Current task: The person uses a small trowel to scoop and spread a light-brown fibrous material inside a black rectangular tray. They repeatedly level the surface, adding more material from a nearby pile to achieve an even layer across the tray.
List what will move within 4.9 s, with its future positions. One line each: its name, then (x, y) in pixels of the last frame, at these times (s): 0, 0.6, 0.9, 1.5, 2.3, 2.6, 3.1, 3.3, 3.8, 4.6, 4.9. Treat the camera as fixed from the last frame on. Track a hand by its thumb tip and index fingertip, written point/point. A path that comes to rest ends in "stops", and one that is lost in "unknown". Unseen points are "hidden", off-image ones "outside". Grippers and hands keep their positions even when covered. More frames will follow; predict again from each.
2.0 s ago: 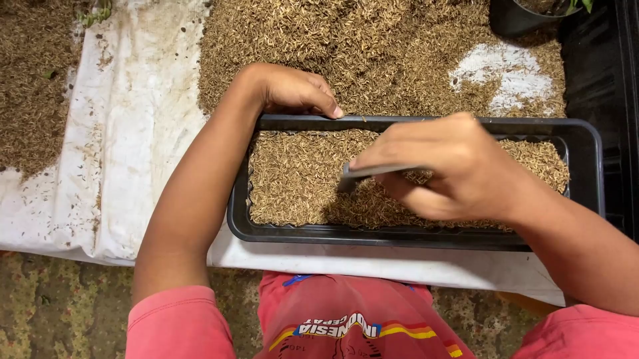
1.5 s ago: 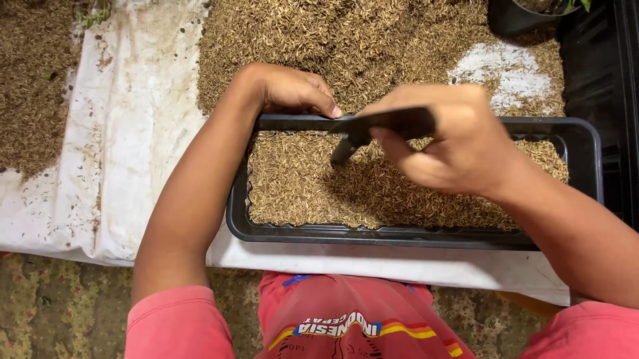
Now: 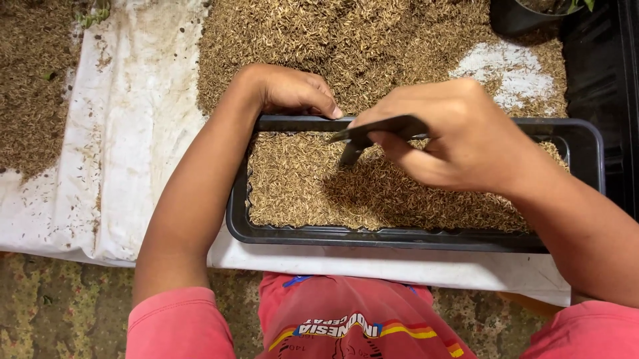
small black garden trowel: (374, 132) (391, 169) (375, 191) (369, 159) (432, 121) (429, 165) (398, 215) (383, 226) (393, 175) (405, 123) (405, 118)
black rectangular tray of husks: (415, 183) (415, 183) (414, 183) (410, 182) (402, 180) stops
left hand: (337, 119)/(322, 130) (338, 118)/(322, 126) (338, 118)/(324, 128) (336, 119)/(321, 130) (357, 109)/(344, 118) (358, 118)/(336, 115) (360, 117)/(337, 115) (361, 116)/(338, 116) (350, 114)/(332, 114) (348, 116)/(331, 122) (348, 116)/(327, 117)
right hand: (382, 135)/(354, 129) (399, 168)/(363, 170) (392, 188)/(352, 192) (368, 159)/(342, 155) (428, 124)/(404, 114) (421, 169)/(397, 162) (424, 215)/(381, 208) (407, 219)/(359, 215) (398, 177)/(370, 168) (410, 119)/(379, 119) (410, 118)/(382, 114)

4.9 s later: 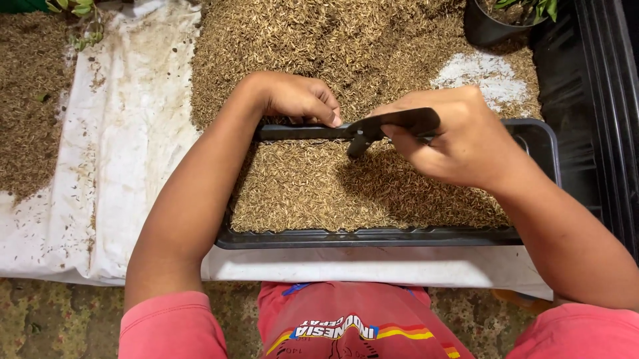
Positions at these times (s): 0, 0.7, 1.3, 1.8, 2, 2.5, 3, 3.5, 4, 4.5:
small black garden trowel: (389, 125) (391, 174) (457, 183) (426, 210) (424, 189) (436, 121) (425, 131) (477, 153) (482, 146) (481, 204)
right hand: (393, 124)/(368, 121) (390, 171)/(365, 172) (447, 183)/(436, 172) (427, 212)/(404, 206) (427, 189)/(404, 183) (430, 123)/(427, 119) (418, 143)/(402, 129) (462, 161)/(460, 146) (471, 152)/(494, 171) (476, 210)/(456, 194)

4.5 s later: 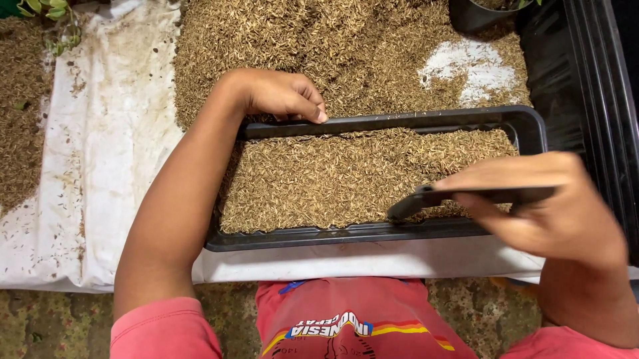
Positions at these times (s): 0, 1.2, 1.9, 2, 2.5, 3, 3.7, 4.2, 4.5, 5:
small black garden trowel: (467, 195) (435, 116) (427, 187) (432, 190) (522, 170) (521, 149) (499, 198) (480, 166) (469, 131) (476, 126)
right hand: (463, 202)/(442, 186) (430, 122)/(425, 107) (429, 189)/(400, 179) (429, 191)/(405, 181) (501, 171)/(491, 156) (503, 147)/(498, 142) (480, 199)/(467, 186) (473, 163)/(458, 153) (460, 133)/(457, 124) (469, 133)/(471, 120)

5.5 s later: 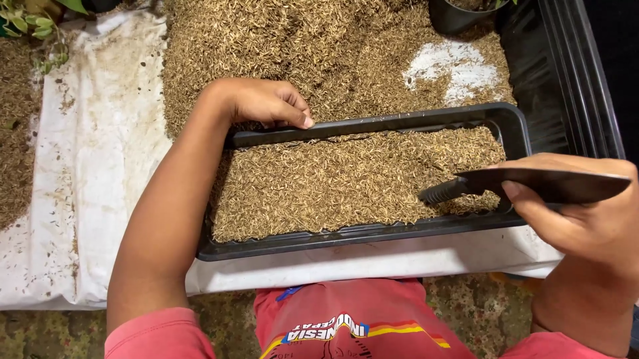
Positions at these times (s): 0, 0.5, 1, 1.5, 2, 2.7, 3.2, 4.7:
small black garden trowel: (524, 183) (530, 122) (478, 124) (505, 166) (489, 207) (471, 156) (495, 114) (478, 186)
right hand: (507, 181)/(495, 172) (520, 130)/(536, 136) (469, 130)/(479, 141) (497, 170)/(487, 157) (484, 210)/(465, 200) (463, 152)/(450, 144) (486, 116)/(487, 114) (469, 188)/(451, 178)

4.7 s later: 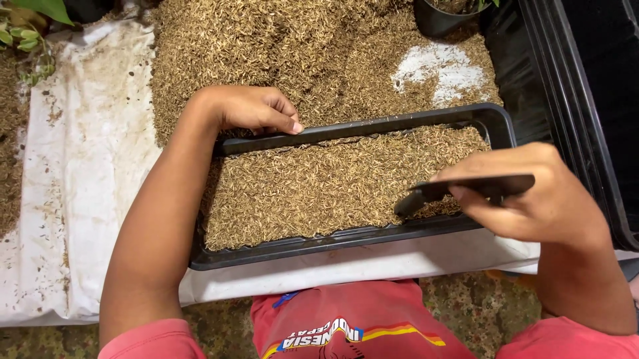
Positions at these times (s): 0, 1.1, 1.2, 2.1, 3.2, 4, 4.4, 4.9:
small black garden trowel: (464, 187) (534, 107) (510, 112) (539, 190) (557, 123) (568, 96) (556, 88) (513, 97)
right hand: (456, 190)/(438, 181) (529, 108)/(538, 111) (497, 113)/(512, 132) (519, 187)/(500, 175) (558, 120)/(555, 133) (567, 97)/(567, 97) (547, 95)/(605, 118) (500, 101)/(523, 129)

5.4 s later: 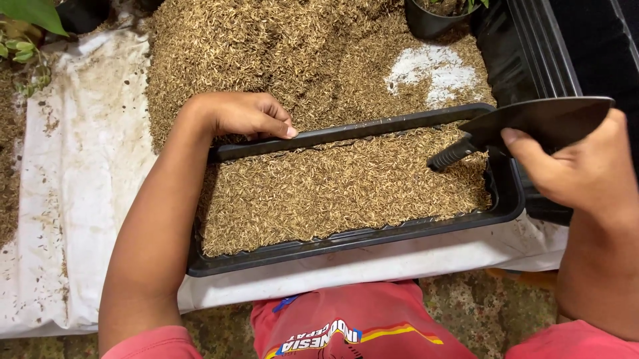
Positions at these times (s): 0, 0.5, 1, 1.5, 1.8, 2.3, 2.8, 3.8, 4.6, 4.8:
small black garden trowel: (521, 124) (550, 175) (574, 163) (567, 128) (566, 111) (560, 98) (541, 101) (551, 145) (568, 119) (565, 109)
right hand: (509, 127)/(516, 136) (535, 175)/(530, 171) (595, 161)/(591, 161) (575, 130)/(578, 129) (568, 115)/(583, 120) (556, 100)/(556, 103) (529, 102)/(544, 109) (543, 148)/(554, 143) (566, 123)/(573, 123) (558, 111)/(565, 113)

